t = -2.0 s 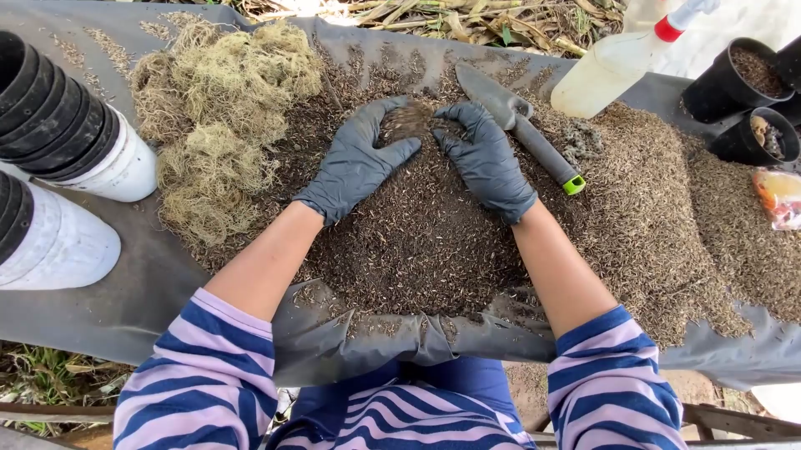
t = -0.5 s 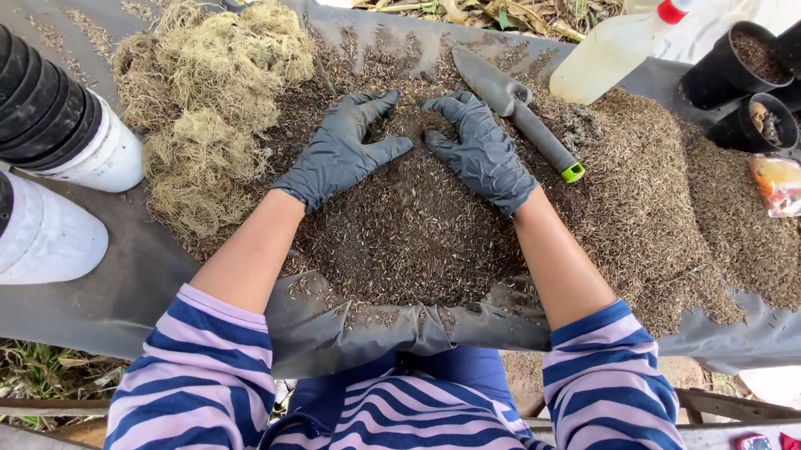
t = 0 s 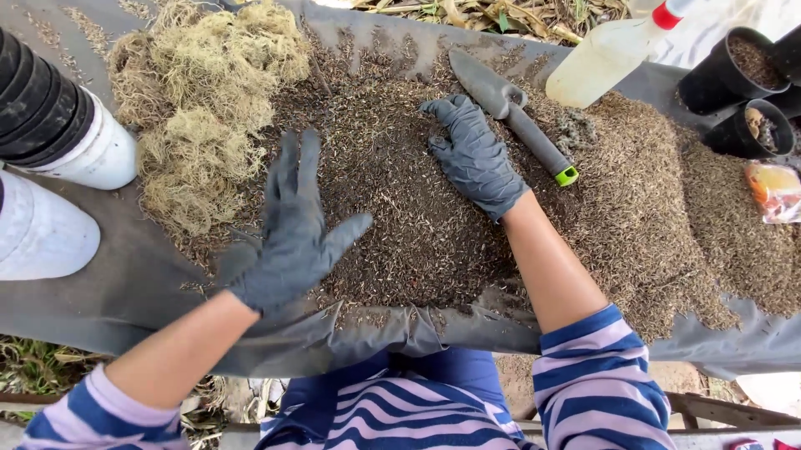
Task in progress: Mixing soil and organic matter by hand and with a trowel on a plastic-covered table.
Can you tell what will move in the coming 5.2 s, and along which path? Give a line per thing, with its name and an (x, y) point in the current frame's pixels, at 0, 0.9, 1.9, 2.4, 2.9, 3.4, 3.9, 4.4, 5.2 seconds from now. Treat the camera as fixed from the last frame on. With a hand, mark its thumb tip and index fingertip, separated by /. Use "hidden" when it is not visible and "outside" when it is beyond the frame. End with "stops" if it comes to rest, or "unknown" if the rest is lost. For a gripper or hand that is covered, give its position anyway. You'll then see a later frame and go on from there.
left hand: (373, 207)/(316, 124) (334, 130)/(336, 124) (378, 112)/(373, 97) (410, 141)/(417, 110) (334, 91)/(334, 68) (350, 50)/(368, 48) (436, 83)/(411, 79) (418, 151)/(441, 109) (356, 98)/(368, 79)
right hand: (431, 143)/(422, 113) (441, 137)/(422, 113) (436, 140)/(423, 108) (432, 145)/(430, 108) (451, 142)/(453, 110) (434, 162)/(439, 119) (434, 161)/(437, 116) (434, 152)/(447, 106) (431, 157)/(418, 118)

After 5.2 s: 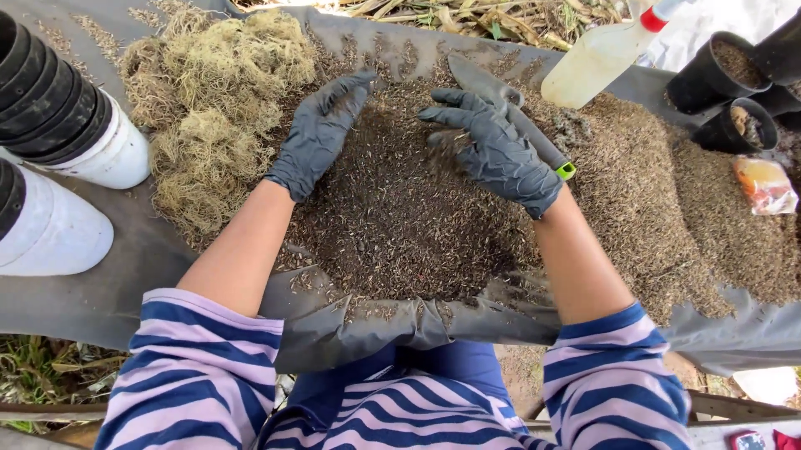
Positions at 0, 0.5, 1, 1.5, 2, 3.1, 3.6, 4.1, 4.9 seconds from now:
gray garden trowel with green-tipped handle: (512, 111) (512, 111) (512, 111) (512, 111) (512, 111) (512, 111) (512, 111) (512, 111) (541, 113)
left hand: (361, 95)/(373, 77) (319, 75)/(347, 78) (339, 104)/(348, 93) (344, 165)/(301, 139) (361, 83)/(357, 67) (334, 112)/(335, 92) (335, 109)/(335, 94) (339, 110)/(339, 93) (348, 117)/(341, 100)
right hand: (435, 149)/(422, 111) (343, 277)/(322, 273) (433, 164)/(425, 146) (501, 226)/(527, 195) (488, 147)/(499, 113) (495, 105)/(487, 102) (476, 87)/(472, 91) (336, 35)/(330, 27) (546, 139)/(559, 128)

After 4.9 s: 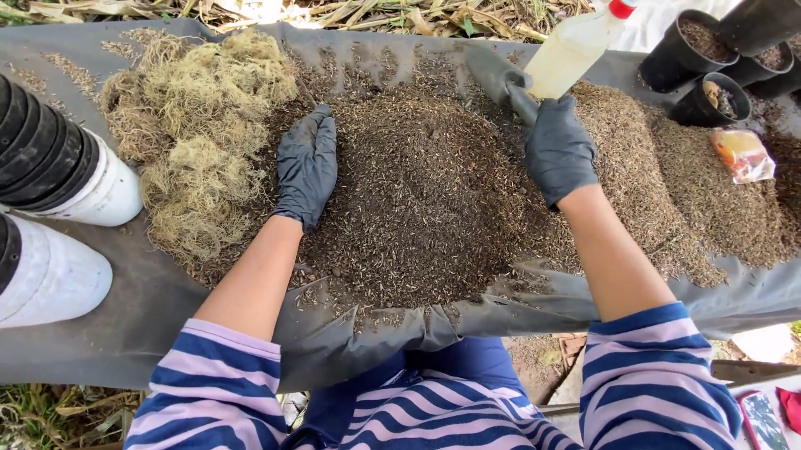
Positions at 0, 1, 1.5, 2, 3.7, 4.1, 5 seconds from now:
gray garden trowel with green-tipped handle: (521, 103) (516, 119) stops
dark soil and husk mixture: (407, 200) (404, 203) (398, 201) (396, 200) (404, 184) (388, 190) (388, 189)
left hand: (333, 126)/(324, 110) (337, 125)/(337, 90) (321, 121)/(308, 107) (333, 118)/(339, 85) (277, 100)/(338, 113) (276, 99)/(337, 114) (269, 99)/(301, 99)
right hand: (529, 127)/(540, 115) (429, 111)/(432, 118) (391, 77)/(414, 96) (366, 93)/(359, 82) (321, 254)/(309, 251) (390, 120)/(405, 105) (347, 125)/(363, 131)

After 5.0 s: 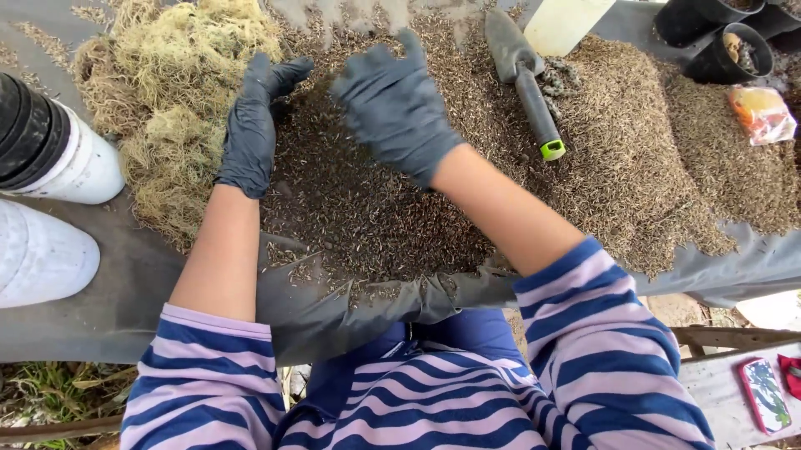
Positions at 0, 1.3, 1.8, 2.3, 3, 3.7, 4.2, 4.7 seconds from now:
dark soil and husk mixture: (388, 156) (404, 160) (398, 164) (386, 170) (392, 164) (395, 157) (400, 158) (390, 151)
left hand: (255, 58)/(292, 59) (368, 76)/(333, 31) (361, 119)/(349, 59) (313, 70)/(303, 58) (395, 135)/(352, 46) (366, 126)/(318, 69) (381, 129)/(375, 79) (307, 77)/(301, 52)
right hand: (341, 85)/(358, 93) (455, 23)/(423, 33) (389, 56)/(382, 42) (329, 46)/(334, 34) (423, 145)/(417, 68) (455, 127)/(460, 95) (433, 133)/(422, 89) (398, 270)/(365, 248)

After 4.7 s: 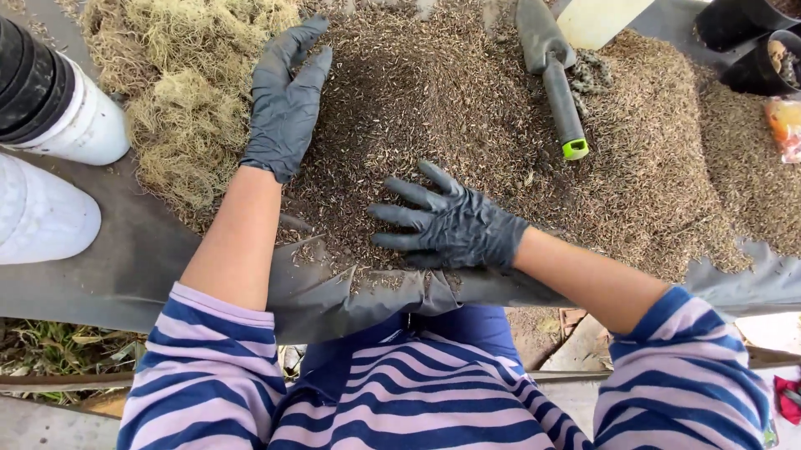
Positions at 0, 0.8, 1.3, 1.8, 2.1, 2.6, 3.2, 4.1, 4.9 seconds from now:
gray garden trowel with green-tipped handle: (553, 71) (553, 71) (553, 71) (553, 71) (553, 71) (553, 71) (553, 71) (561, 68) (570, 55)
dark soil and husk mixture: (407, 138) (408, 141) (412, 143) (412, 143) (412, 143) (412, 143) (415, 150) stops
left hand: (327, 52)/(324, 24) (319, 56)/(314, 37) (339, 77)/(313, 57) (345, 83)/(311, 59) (351, 88)/(308, 58) (357, 92)/(309, 56) (394, 85)/(382, 27) (423, 59)/(434, 38) (397, 187)/(324, 95)
right hand: (404, 262)/(373, 237) (507, 123)/(502, 87) (549, 163)/(543, 153) (541, 179)/(545, 178) (488, 85)/(491, 110) (420, 18)/(410, 17) (476, 86)/(478, 42) (565, 82)/(579, 99) (566, 68)/(572, 82)

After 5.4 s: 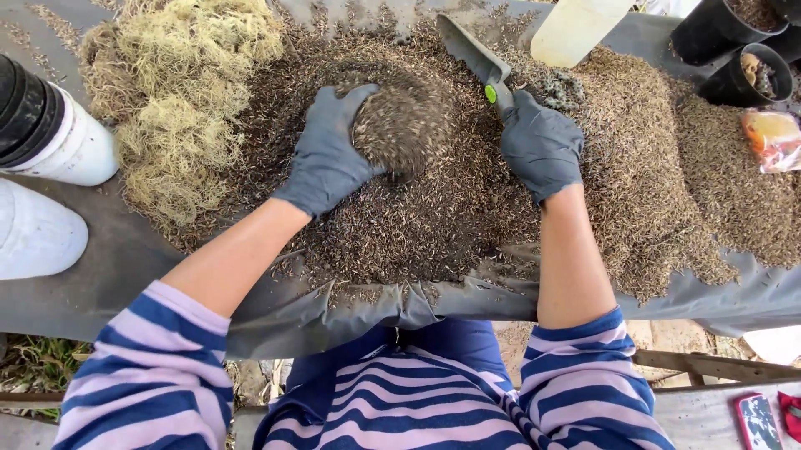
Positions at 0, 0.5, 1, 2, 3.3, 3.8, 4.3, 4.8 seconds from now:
gray garden trowel with green-tipped handle: (494, 82) (495, 83) (496, 82) (503, 73) (510, 59) (514, 57) (514, 61) (521, 58)
left hand: (400, 164)/(372, 84) (404, 123)/(380, 61) (382, 150)/(395, 97) (393, 144)/(401, 108) (283, 72)/(292, 60) (312, 35)/(353, 36) (404, 30)/(392, 31) (411, 78)/(404, 63)
right hand: (503, 99)/(509, 119) (504, 101)/(512, 114) (502, 101)/(512, 119) (507, 96)/(519, 100) (531, 91)/(526, 58) (528, 82)/(526, 65) (530, 90)/(527, 56) (530, 83)/(535, 55)

